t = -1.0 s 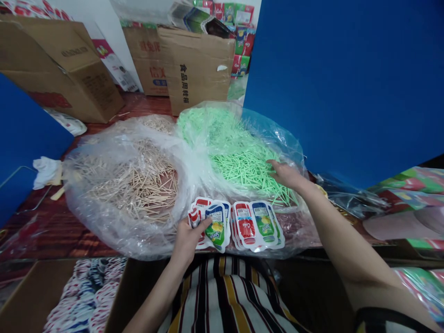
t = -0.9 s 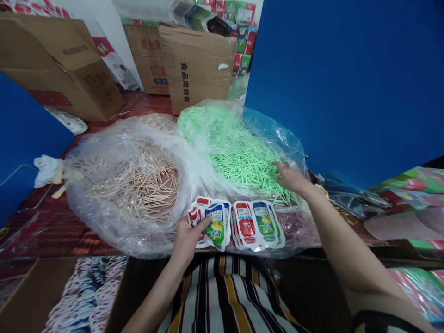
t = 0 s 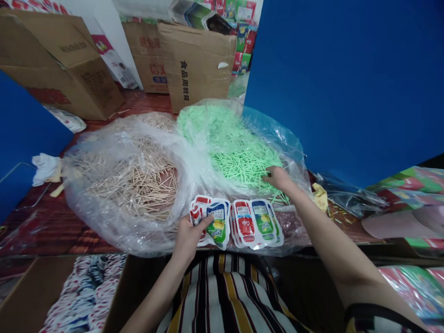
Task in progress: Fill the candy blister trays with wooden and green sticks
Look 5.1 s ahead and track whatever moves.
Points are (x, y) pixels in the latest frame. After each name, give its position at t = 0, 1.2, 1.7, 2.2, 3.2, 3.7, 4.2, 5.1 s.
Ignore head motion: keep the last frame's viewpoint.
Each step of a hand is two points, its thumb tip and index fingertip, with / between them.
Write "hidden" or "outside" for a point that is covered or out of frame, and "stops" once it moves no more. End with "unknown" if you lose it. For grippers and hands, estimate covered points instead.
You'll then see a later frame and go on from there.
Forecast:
red and green twin candy pack: (210, 222) (212, 221) (217, 223) (218, 224) (214, 221) (214, 222) (215, 222) (217, 217)
bunch of green sticks: (268, 175) (275, 165) (254, 176) (232, 191) (227, 198) (224, 207) hidden hidden
left hand: (213, 216)/(209, 212) (216, 217)/(213, 211) (223, 219)/(219, 213) (223, 219)/(219, 213) (217, 218)/(215, 216) (217, 217)/(216, 216) (217, 217)/(216, 218) (217, 217)/(214, 211)
right hand: (265, 178)/(267, 177) (272, 160)/(263, 164) (256, 166)/(258, 167) (233, 185)/(232, 185) (235, 181)/(229, 181) (227, 214)/(217, 196) (225, 220)/(222, 209) (223, 218)/(222, 207)

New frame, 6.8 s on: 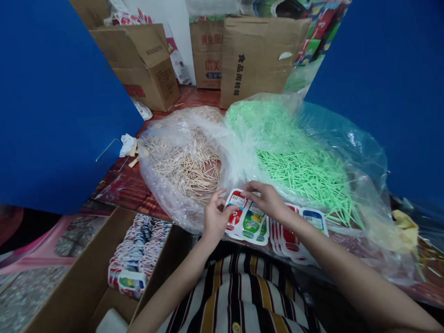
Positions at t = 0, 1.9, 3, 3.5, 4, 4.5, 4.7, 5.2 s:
red and green twin candy pack: (246, 217) (216, 225) (213, 218) (216, 217) (219, 217) (220, 214) (220, 216) (214, 215)
bunch of wooden-colored sticks: hidden hidden (212, 174) (217, 176) (211, 174) (210, 180) (211, 187) hidden
left hand: (237, 205)/(231, 197) (206, 211)/(208, 216) (204, 205)/(206, 209) (207, 204)/(209, 207) (210, 202)/(212, 206) stops
right hand: (243, 193)/(242, 192) (202, 181)/(205, 180) (207, 171)/(208, 175) (216, 164)/(214, 165) (208, 171)/(208, 170) (211, 177)/(202, 172) (210, 183)/(201, 183) (210, 184)/(214, 157)

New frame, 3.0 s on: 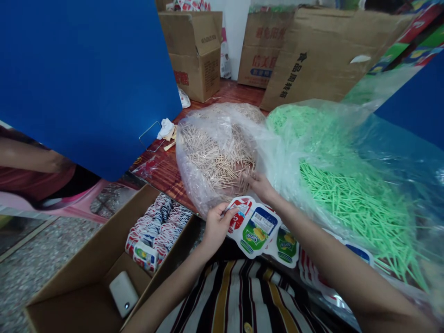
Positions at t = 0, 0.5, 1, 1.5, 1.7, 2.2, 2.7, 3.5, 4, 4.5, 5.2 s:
red and green twin candy pack: (248, 225) (250, 225) (254, 226) (255, 223) (256, 225) (256, 224) (256, 224) (260, 227) (269, 228) (272, 224) (278, 232)
bunch of wooden-colored sticks: (247, 178) (255, 181) (260, 181) (258, 187) (256, 194) hidden hidden hidden hidden hidden hidden
left hand: (238, 208)/(238, 212) (241, 208)/(241, 211) (246, 208)/(244, 211) (247, 208)/(246, 208) (248, 209)/(246, 209) (248, 209)/(247, 210) (250, 211)/(248, 211) (254, 212)/(252, 212) (267, 228)/(263, 223) (259, 225)/(269, 224) (268, 238)/(281, 237)
right hand: (243, 172)/(242, 177) (256, 168)/(255, 169) (258, 176)/(256, 175) (262, 184)/(249, 175) (258, 190)/(245, 186) (261, 191)/(264, 163) (260, 197)/(247, 190) (266, 222)/(259, 208) (272, 221)/(269, 206) (290, 237)/(280, 234) (303, 261)/(288, 251)

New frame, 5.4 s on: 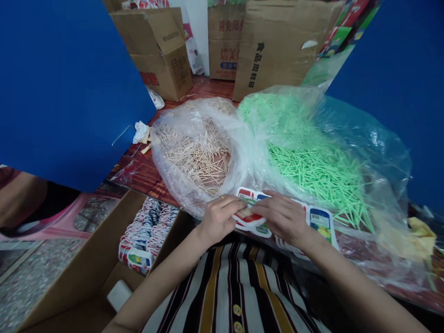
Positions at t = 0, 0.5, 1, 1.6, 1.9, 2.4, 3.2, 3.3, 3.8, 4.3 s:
left hand: (241, 212)/(249, 207) (251, 205)/(249, 199) (262, 204)/(256, 197) (261, 202)/(257, 198) (261, 204)/(257, 199) (264, 208)/(258, 200) (260, 208)/(256, 204) (260, 208)/(256, 203) (258, 208)/(253, 202) (257, 206)/(252, 201)
right hand: (262, 214)/(253, 210) (262, 196)/(264, 202) (262, 194)/(269, 203) (262, 196)/(265, 200) (262, 198)/(263, 198) (261, 198)/(266, 203) (281, 195)/(279, 193) (296, 178)/(294, 179) (302, 175)/(302, 168) (318, 171)/(319, 157)

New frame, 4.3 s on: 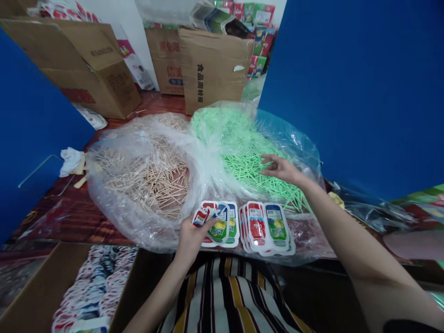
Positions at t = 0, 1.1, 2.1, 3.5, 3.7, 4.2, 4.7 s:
bunch of green sticks: hidden hidden (275, 170) (277, 199) (281, 203) (277, 210) (277, 210)
right hand: (263, 171)/(263, 159) (265, 175)/(266, 174) (274, 161)/(270, 167) (271, 202)/(265, 207) (274, 204)/(268, 204) (267, 209)/(266, 202) (269, 208)/(268, 210)

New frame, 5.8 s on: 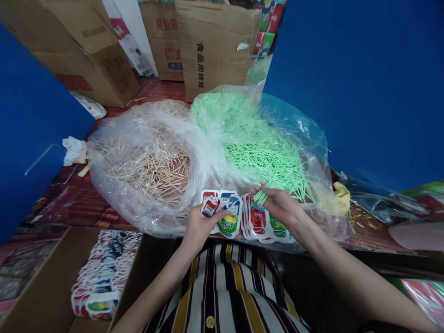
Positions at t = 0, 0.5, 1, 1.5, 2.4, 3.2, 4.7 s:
red and green twin candy pack: (219, 212) (226, 219) (226, 220) (220, 211) (219, 211) (229, 207) (268, 218)
bunch of green sticks: (261, 196) (252, 183) (246, 193) (238, 193) hidden hidden hidden
left hand: (228, 212)/(225, 206) (234, 217)/(231, 208) (235, 217)/(231, 204) (225, 208)/(223, 203) (221, 208)/(220, 205) (228, 208)/(227, 203) (205, 204)/(200, 198)
right hand: (260, 185)/(264, 183) (252, 181)/(253, 177) (245, 194)/(244, 191) (234, 199)/(228, 191) (236, 208)/(229, 191) (237, 206)/(238, 198) (269, 204)/(280, 194)

